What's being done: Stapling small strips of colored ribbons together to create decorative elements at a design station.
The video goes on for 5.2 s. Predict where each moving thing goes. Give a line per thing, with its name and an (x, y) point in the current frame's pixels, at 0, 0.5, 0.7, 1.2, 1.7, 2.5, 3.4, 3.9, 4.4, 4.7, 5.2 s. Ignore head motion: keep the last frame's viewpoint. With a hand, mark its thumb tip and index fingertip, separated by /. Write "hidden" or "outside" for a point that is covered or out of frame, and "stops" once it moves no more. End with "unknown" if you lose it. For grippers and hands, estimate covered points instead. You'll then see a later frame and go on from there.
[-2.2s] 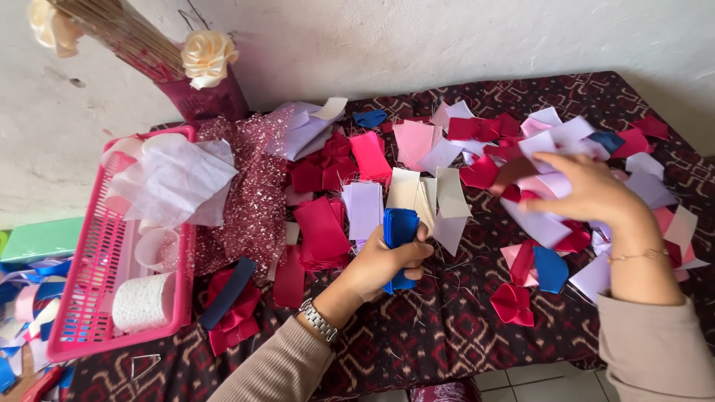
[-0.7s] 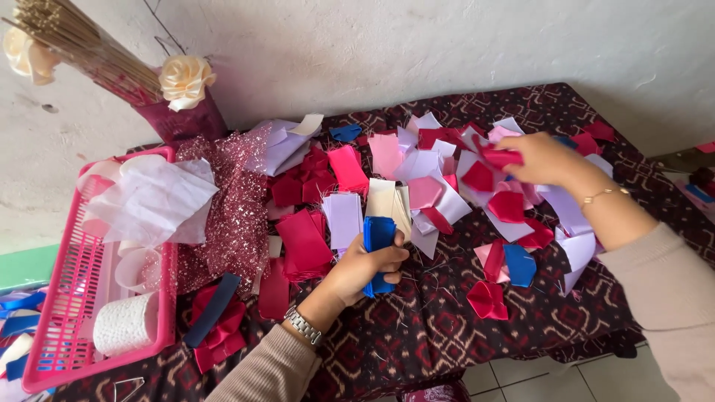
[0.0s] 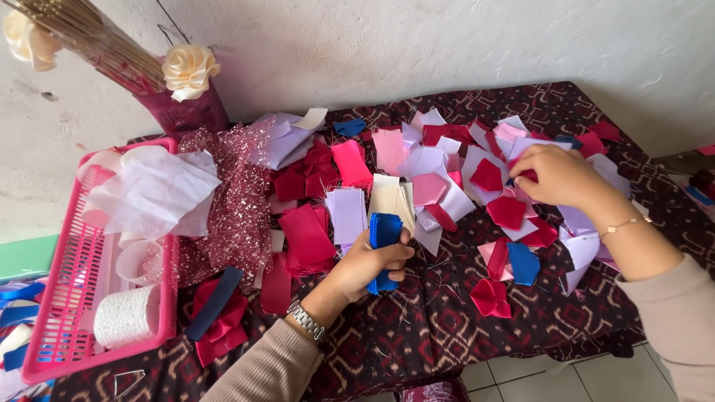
pile of mixed ribbon strips: (525, 184) (523, 184) (523, 184) (521, 181) (511, 172) (535, 189) (605, 126) (524, 186) (515, 173) (554, 132) (513, 191)
right hand: (520, 179)/(514, 178) (512, 181)/(511, 175) (509, 186)/(503, 167) (504, 177)/(485, 156) (509, 151)/(504, 144) (566, 175)/(567, 118) (606, 129)/(597, 65) (564, 139)/(548, 78) (513, 165)/(542, 174) (544, 126)/(609, 120) (478, 180)/(489, 144)

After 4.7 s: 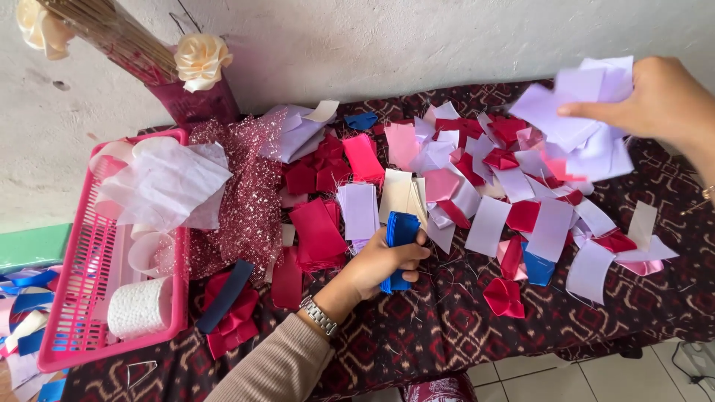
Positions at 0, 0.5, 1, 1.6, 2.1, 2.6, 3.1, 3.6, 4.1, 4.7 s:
pile of mixed ribbon strips: (575, 125) (530, 186) (554, 149) (538, 183) (531, 187) (543, 182) (532, 194) (521, 187) (547, 166) (524, 192)
left hand: (431, 253)/(422, 245) (431, 253)/(427, 244) (431, 256)/(424, 247) (431, 258)/(423, 248) (433, 259)/(426, 249) (430, 258)/(424, 248) (430, 258)/(424, 246) (431, 256)/(423, 246) (431, 256)/(424, 247) (415, 228)/(417, 240)
right hand: (566, 118)/(636, 113) (494, 174)/(506, 137) (558, 117)/(544, 105) (519, 212)/(490, 185) (538, 210)/(507, 183) (585, 179)/(586, 159) (580, 228)/(579, 177) (519, 146)/(532, 129) (591, 96)/(583, 84) (482, 206)/(471, 112)

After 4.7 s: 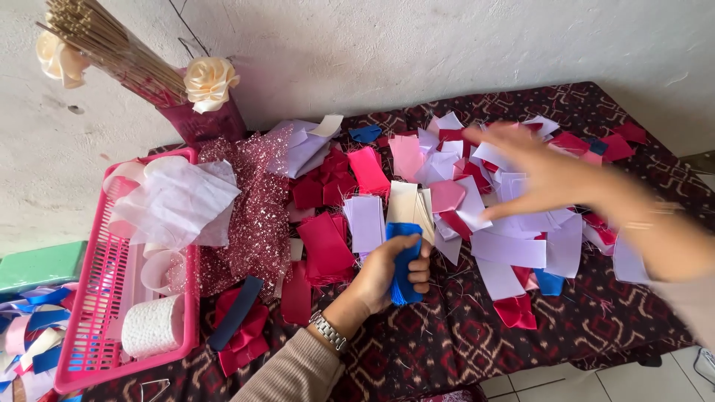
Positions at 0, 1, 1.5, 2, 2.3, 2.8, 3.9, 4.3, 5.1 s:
stack of blue ribbon strips: (404, 264) (400, 257) (395, 256) (397, 255) (397, 255) (397, 257) (399, 259) (370, 236) (283, 216)
pile of mixed ribbon strips: (531, 201) (586, 162) (553, 201) (541, 208) (566, 169) (543, 199) (514, 174) (510, 186) (524, 166)
left hand: (422, 239)/(425, 251) (402, 226)/(417, 245) (397, 225)/(413, 244) (398, 226)/(412, 243) (400, 226)/(415, 244) (399, 227)/(414, 246) (402, 228)/(417, 246) (374, 207)/(385, 218) (273, 191)/(282, 191)
right hand: (488, 216)/(474, 123) (586, 118)/(624, 104) (504, 295)/(507, 193) (548, 210)/(543, 195) (604, 157)/(570, 139) (606, 230)/(603, 122) (545, 181)/(531, 121) (452, 306)/(436, 239) (488, 178)/(491, 176)

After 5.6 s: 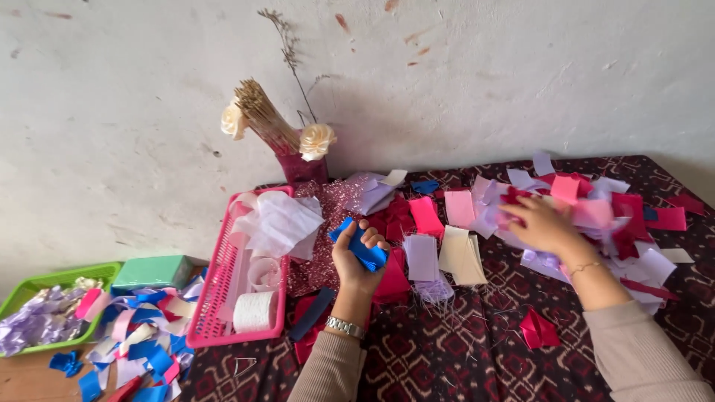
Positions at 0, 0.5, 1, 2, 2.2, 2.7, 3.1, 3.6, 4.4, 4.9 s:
stack of blue ribbon strips: (359, 245) (364, 248) (361, 249) (363, 249) (363, 249) (366, 249) (364, 248) (368, 248) (480, 186) (491, 203)
pile of mixed ribbon strips: (581, 218) (596, 230) (610, 230) (603, 226) (602, 235) (602, 235) (604, 221) (614, 230) stops
left hand: (353, 225)/(361, 226) (359, 228)/(366, 231) (356, 228)/(363, 231) (358, 228)/(365, 230) (359, 229)/(365, 230) (360, 230)/(368, 230) (361, 229)/(368, 229) (366, 227)/(372, 229) (397, 237)/(397, 207) (398, 231)/(396, 209)
right hand: (508, 224)/(500, 211) (482, 224)/(479, 201) (518, 214)/(523, 231) (527, 232)/(564, 239) (482, 219)/(497, 204) (473, 211)/(481, 191) (505, 204)/(510, 197) (471, 219)/(468, 209) (485, 194)/(487, 192) (498, 205)/(507, 204)

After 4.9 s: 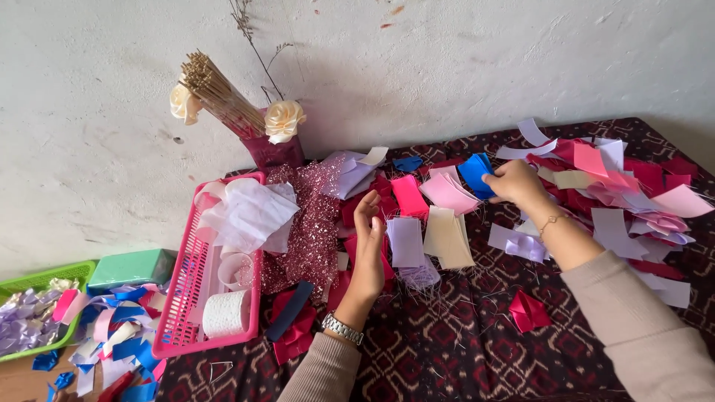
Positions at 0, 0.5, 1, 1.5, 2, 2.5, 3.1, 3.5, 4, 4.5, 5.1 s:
stack of light pink ribbon strips: (449, 192) (449, 192) (449, 192) (449, 192) (449, 192) (437, 183) (446, 190) (446, 190) (436, 182) (444, 191) (444, 191)
left hand: (375, 218)/(374, 192) (391, 228)/(385, 197) (394, 227)/(387, 198) (394, 227)/(391, 203) (390, 222)/(393, 204) (388, 222)/(391, 204) (391, 222)/(395, 205) (392, 224)/(397, 207) (390, 223)/(395, 207) (393, 225)/(397, 207) (446, 260)/(451, 248)
right hand: (485, 179)/(495, 176) (480, 194)/(494, 171) (463, 188)/(483, 169) (478, 180)/(494, 164) (493, 173)/(497, 165) (436, 198)/(448, 184) (472, 174)/(493, 162) (470, 192)/(487, 178) (430, 198)/(446, 179) (450, 178)/(462, 163) (586, 265)/(572, 249)

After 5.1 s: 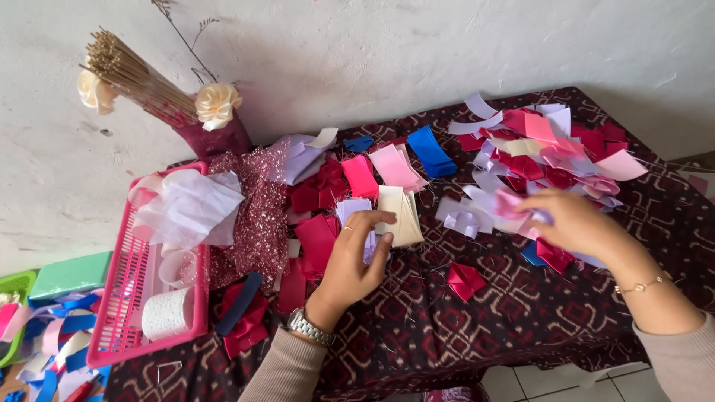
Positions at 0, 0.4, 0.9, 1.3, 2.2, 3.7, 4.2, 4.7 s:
lavender ribbon strip: (465, 212) (465, 212) (466, 207) (451, 187) (368, 218) (385, 221) stops
lavender ribbon strip: hidden hidden hidden hidden (481, 211) (496, 191) (471, 184) (411, 218)
left hand: (386, 234)/(392, 222) (416, 244)/(421, 184) (405, 213)/(416, 202) (414, 218)/(413, 193) (395, 204)/(413, 188) (398, 205)/(419, 197) (398, 203)/(418, 194) (395, 191)/(420, 203)
right hand: (527, 227)/(515, 214) (551, 212)/(529, 185) (459, 205)/(457, 199) (479, 174)/(483, 163) (474, 212)/(476, 206) (476, 194)/(503, 175) (478, 187)/(480, 173) (415, 216)/(423, 214)

